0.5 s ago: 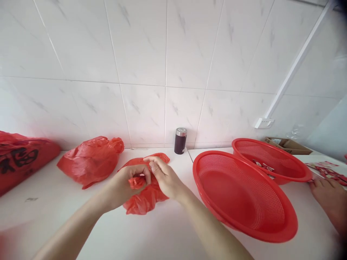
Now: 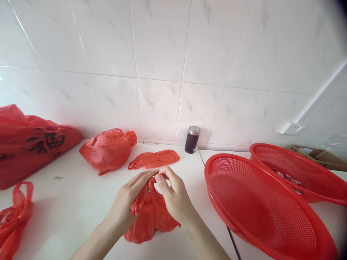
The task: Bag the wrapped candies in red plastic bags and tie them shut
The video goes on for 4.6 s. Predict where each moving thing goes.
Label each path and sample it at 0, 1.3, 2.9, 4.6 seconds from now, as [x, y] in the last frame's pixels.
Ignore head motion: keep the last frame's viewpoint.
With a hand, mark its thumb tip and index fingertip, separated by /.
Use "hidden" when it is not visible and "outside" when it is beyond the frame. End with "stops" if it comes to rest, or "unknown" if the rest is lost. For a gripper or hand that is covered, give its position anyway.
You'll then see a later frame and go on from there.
red plastic bag of candies: [150, 217] [147, 198] [53, 235] hidden
left hand: [142, 191]/[155, 173] [132, 189]/[136, 185] [60, 202]/[58, 199] unknown
right hand: [159, 173]/[157, 181] [162, 174]/[162, 177] [167, 171]/[167, 171] [166, 172]/[165, 172]

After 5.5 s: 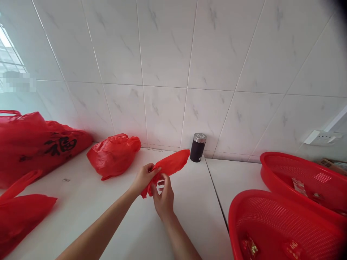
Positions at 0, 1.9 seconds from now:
small red plastic bag: [167, 168] [141, 194]
left hand: [160, 167]/[158, 173] [100, 190]/[104, 179]
right hand: [156, 183]/[160, 176] [190, 195]/[189, 175]

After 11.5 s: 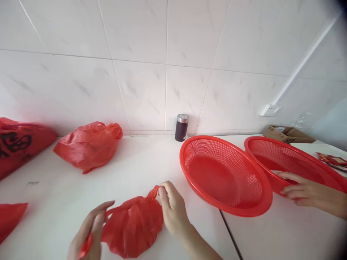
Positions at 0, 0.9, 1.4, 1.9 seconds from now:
small red plastic bag: [133, 225] [139, 209] [134, 212] [95, 221]
left hand: [107, 210]/[115, 204] [113, 210]/[118, 210] [94, 205]/[92, 202] [86, 202]/[88, 202]
right hand: [161, 189]/[158, 199] [166, 181]/[164, 187] [169, 178]/[167, 185] [166, 180]/[165, 180]

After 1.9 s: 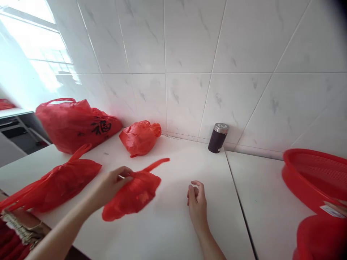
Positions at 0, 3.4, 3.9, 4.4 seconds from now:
small red plastic bag: [133, 194] hidden [109, 165] [109, 165]
bunch of crumpled red bags: hidden [194, 152] [191, 150] [189, 146]
crumpled red plastic bag: hidden [165, 173] [162, 185] [163, 192]
left hand: [131, 177]/[131, 177] [161, 158]/[161, 151] [155, 186]/[158, 186] [160, 187]/[160, 187]
right hand: [191, 186]/[190, 186] [195, 168]/[194, 162] [183, 167]/[182, 160] [176, 195]/[175, 194]

